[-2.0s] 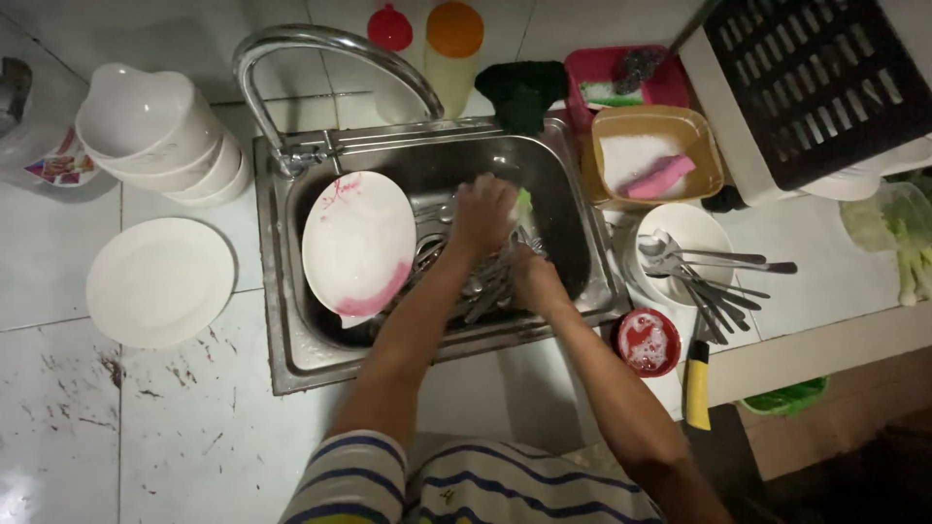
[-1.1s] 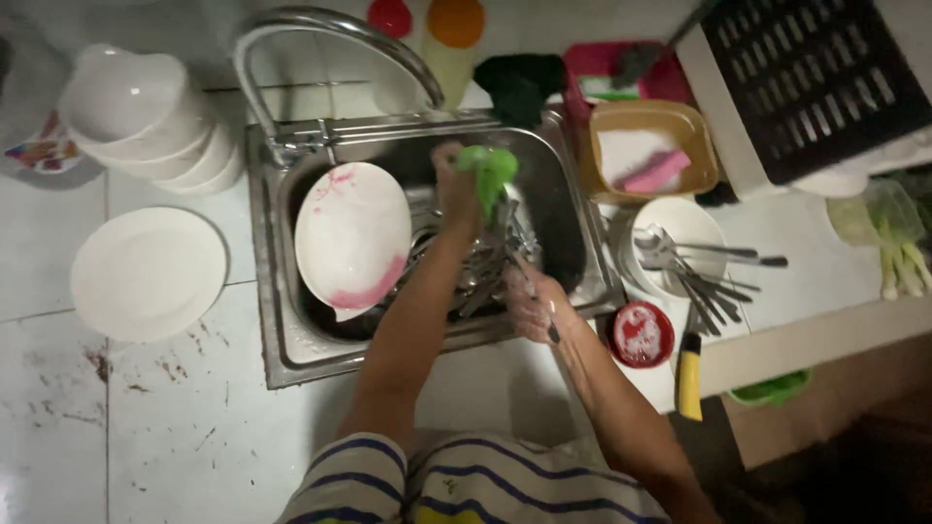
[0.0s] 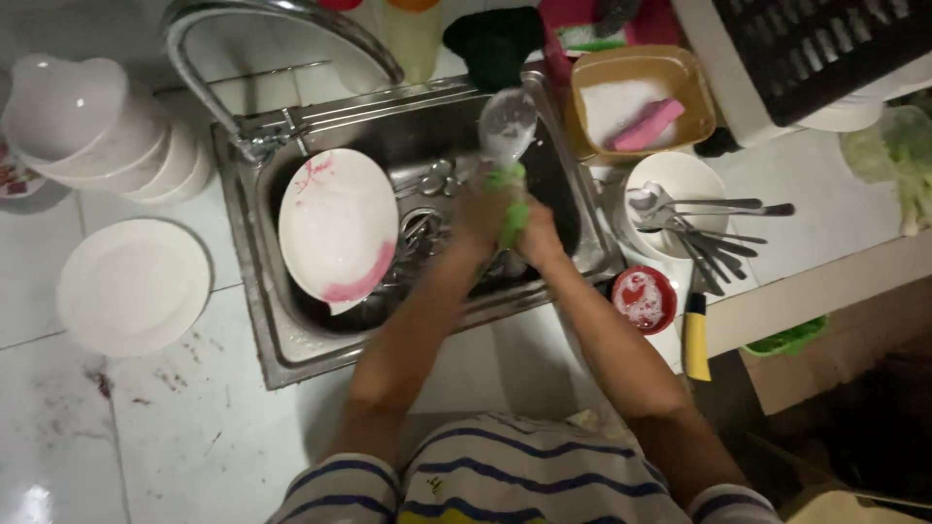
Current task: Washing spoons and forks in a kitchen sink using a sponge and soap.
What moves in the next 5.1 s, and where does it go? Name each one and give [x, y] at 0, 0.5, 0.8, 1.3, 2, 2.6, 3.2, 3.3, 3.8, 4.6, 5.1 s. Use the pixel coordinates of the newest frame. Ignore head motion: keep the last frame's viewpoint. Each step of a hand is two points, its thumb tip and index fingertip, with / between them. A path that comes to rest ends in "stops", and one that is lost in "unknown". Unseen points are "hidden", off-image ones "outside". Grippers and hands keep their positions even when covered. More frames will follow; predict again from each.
green soapy sponge: [510, 204] [525, 169] [560, 216] [497, 214] [486, 225] [493, 222] [509, 220] [496, 200] [420, 186] [449, 216] [433, 214]
large steel ladle: [505, 153] [558, 138] [749, 136] [757, 294] [732, 287] stops
steel spoon: hidden hidden hidden hidden [741, 218] [766, 175] [813, 261] [772, 270] hidden hidden hidden
left hand: [519, 182]/[494, 165] [544, 161]/[536, 148] [577, 217]/[573, 203] [514, 205]/[509, 187] [504, 217]/[507, 198] [513, 213]/[514, 198] [525, 212]/[528, 193] [509, 183]/[514, 165] [423, 181]/[416, 140] [466, 208]/[461, 177] [446, 205]/[441, 174]
right hand: [505, 215]/[503, 207] [559, 131]/[568, 124] [878, 85]/[830, 70] [797, 250]/[766, 272] [809, 191]/[789, 200] [846, 153]/[827, 162] [900, 331]/[892, 333] [825, 327]/[822, 325] [789, 295]/[813, 284] [485, 252]/[491, 248] [470, 254]/[474, 256]

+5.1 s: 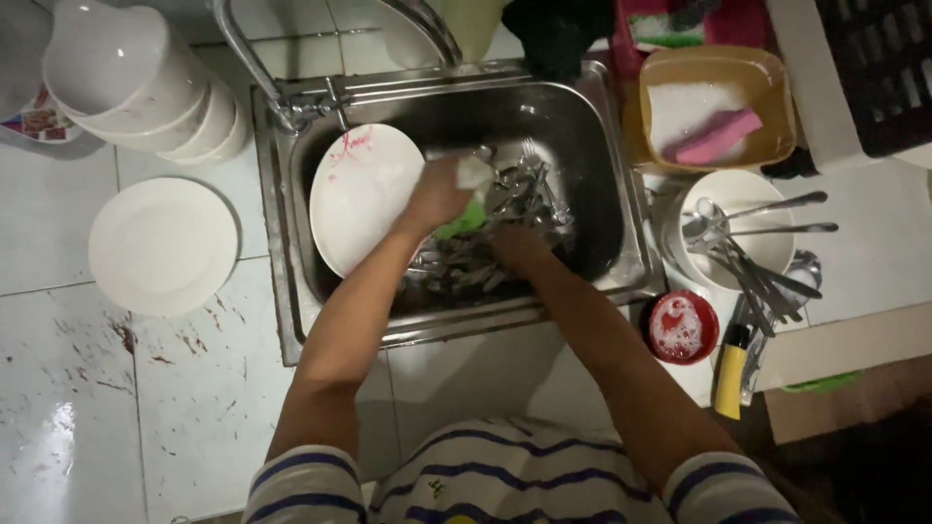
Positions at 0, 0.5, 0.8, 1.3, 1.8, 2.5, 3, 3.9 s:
green soapy sponge: [467, 198] [489, 198] [508, 192] [502, 148] [531, 124] [526, 233] [506, 230] [528, 170]
steel spoon: hidden [533, 151] [557, 146] [521, 177] [590, 187] [675, 223] [559, 183] [544, 158]
left hand: [482, 190]/[482, 155] [497, 193]/[499, 159] [519, 192]/[513, 165] [520, 128]/[502, 99] [545, 119]/[528, 98] [530, 214]/[520, 217] [517, 225]/[505, 222] [521, 164]/[502, 139]
right hand: [500, 240]/[503, 242] [560, 152]/[546, 145] [573, 148]/[564, 153] [515, 189]/[514, 192] [608, 231]/[602, 233] [667, 246]/[682, 239] [590, 185]/[584, 171] [555, 193]/[554, 186]

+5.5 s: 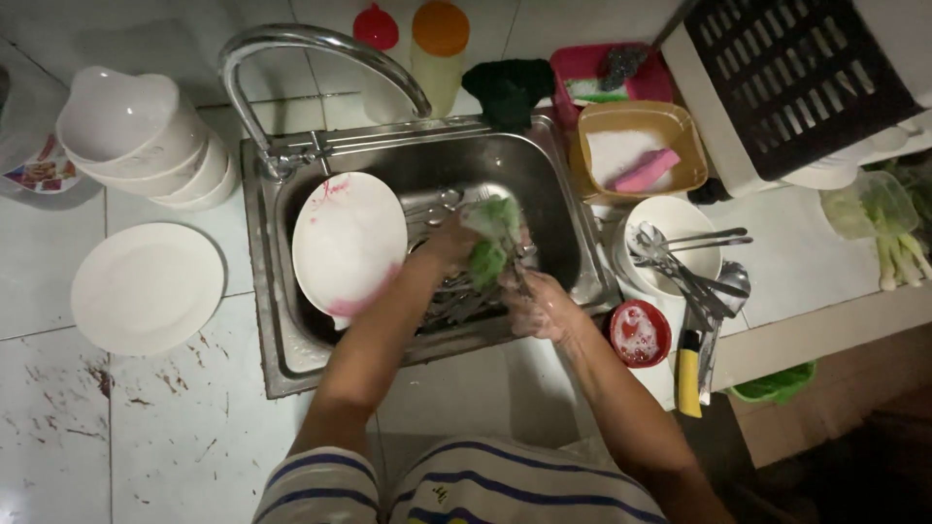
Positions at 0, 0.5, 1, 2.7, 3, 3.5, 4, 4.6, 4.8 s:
green soapy sponge: [491, 236] [450, 187] [459, 188] [508, 183] [495, 194] [486, 227] [510, 292] [468, 215] [501, 222]
steel spoon: hidden hidden hidden [523, 223] [544, 238] [552, 244] [532, 235] [533, 251] [543, 259]
left hand: [483, 233]/[491, 225] [462, 184]/[450, 164] [464, 196]/[463, 168] [521, 184]/[507, 165] [499, 217]/[484, 199] [489, 237]/[482, 212] [509, 283]/[523, 265] [486, 211]/[470, 194] [513, 244]/[505, 211]
right hand: [519, 263]/[515, 285] [650, 290]/[642, 276] [559, 261]/[560, 266] [525, 228]/[515, 239] [550, 268]/[541, 272] [553, 259]/[540, 256] [524, 264]/[520, 263] [515, 274]/[511, 276] [529, 268]/[532, 283]

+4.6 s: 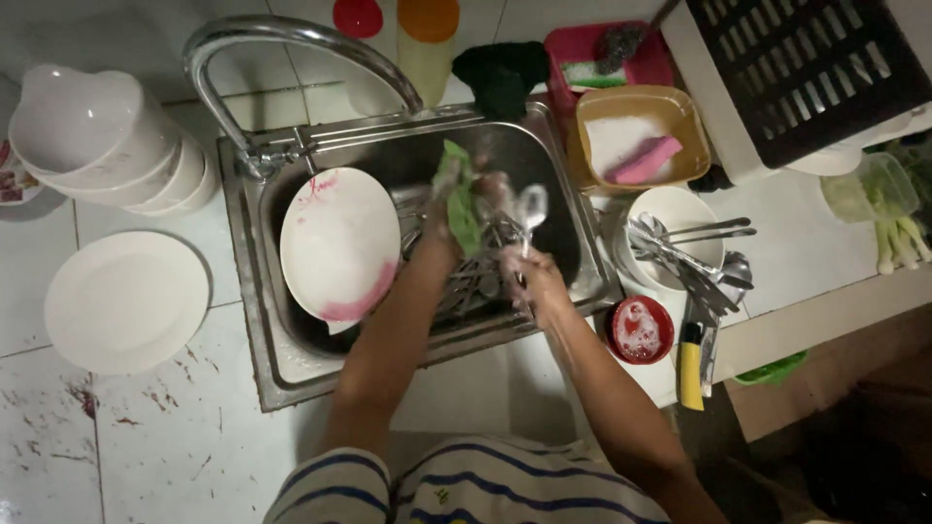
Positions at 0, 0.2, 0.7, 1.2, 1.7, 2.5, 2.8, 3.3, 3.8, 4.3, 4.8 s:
green soapy sponge: [459, 196] [494, 202] [455, 167] [472, 232] [484, 280] [470, 190] [486, 194] [528, 204] [530, 237] [505, 216] [485, 201]
long steel utensil: hidden hidden hidden hidden hidden [494, 243] [509, 230] [539, 184] [663, 182] [680, 266] [667, 272]
left hand: [478, 193]/[461, 175] [506, 224]/[497, 191] [463, 188]/[446, 144] [476, 257]/[464, 251] [502, 253]/[495, 250] [467, 196]/[466, 177] [494, 200]/[474, 175] [539, 185]/[545, 173] [523, 249]/[532, 231] [487, 285]/[481, 286] [488, 210]/[466, 202]
right hand: [509, 257]/[506, 259] [523, 251]/[527, 267] [716, 265]/[718, 255] [567, 262]/[559, 242] [516, 259]/[519, 258] [498, 263]/[497, 265] [511, 258]/[498, 259] [549, 192]/[551, 165] [777, 127]/[760, 111] [660, 212]/[669, 213] [522, 233]/[520, 215]

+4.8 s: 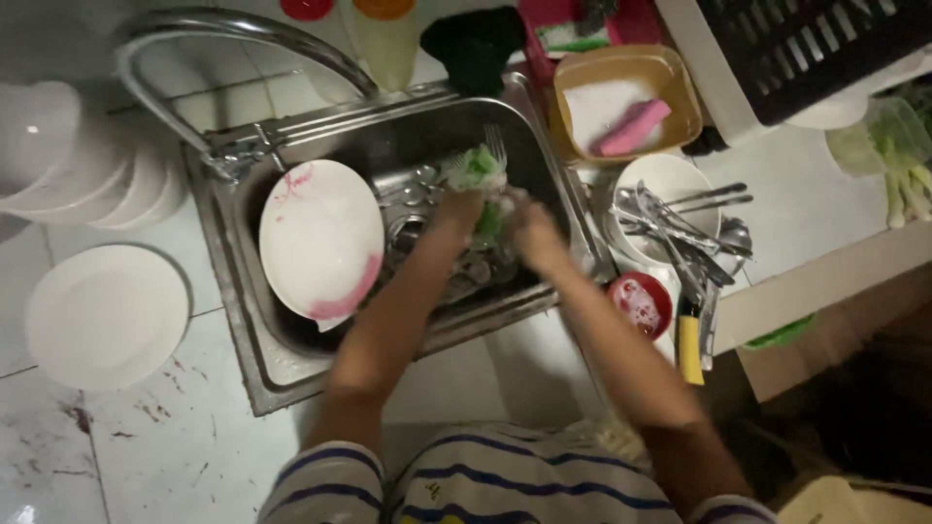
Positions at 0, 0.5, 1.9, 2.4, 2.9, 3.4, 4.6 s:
green soapy sponge: [479, 182] [468, 184] [512, 208] [527, 209] [569, 234] [573, 229] [437, 169]
steel fork: [501, 172] [486, 220] [525, 182] [560, 184] [625, 185] [609, 187] [699, 208]
left hand: [482, 192]/[460, 185] [470, 170]/[456, 167] [503, 219]/[502, 208] [529, 198]/[530, 196] [576, 243]/[578, 203] [546, 214]/[568, 208] [446, 171]/[447, 146]
right hand: [517, 216]/[515, 196] [478, 251]/[482, 243] [528, 231]/[519, 238] [555, 190]/[554, 208] [706, 126]/[672, 126] [601, 192]/[599, 190] [679, 243]/[679, 233]

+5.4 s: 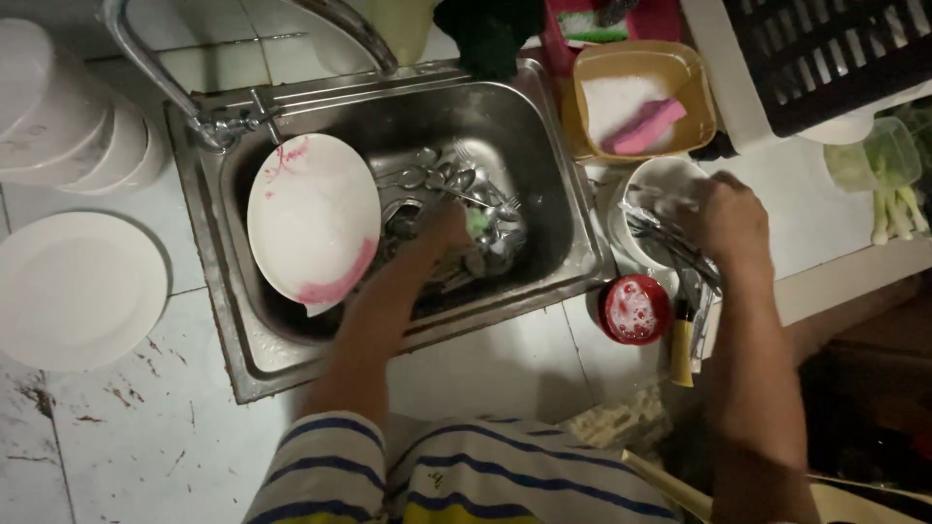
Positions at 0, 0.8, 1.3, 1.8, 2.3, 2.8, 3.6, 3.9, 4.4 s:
green soapy sponge: [475, 223] [470, 157] [453, 153] [476, 159] [505, 156] [456, 137] [438, 269] [458, 300] [497, 207]
steel spoon: hidden [515, 250] [501, 233] [480, 240] [547, 247] [568, 240] [698, 237] stops
left hand: [463, 232]/[455, 221] [481, 182]/[456, 157] [469, 150]/[455, 131] [503, 157]/[497, 151] [519, 171]/[504, 158] [440, 110]/[433, 96] [464, 247]/[448, 239] [498, 290]/[456, 290] [522, 206]/[494, 184]
right hand: [672, 209]/[691, 206] [510, 218]/[501, 207] [491, 234]/[494, 239] [492, 262]/[486, 268] [586, 293]/[576, 278] [618, 255]/[587, 258] [549, 283]/[533, 267] [503, 257]/[494, 261] [501, 245]/[487, 264]

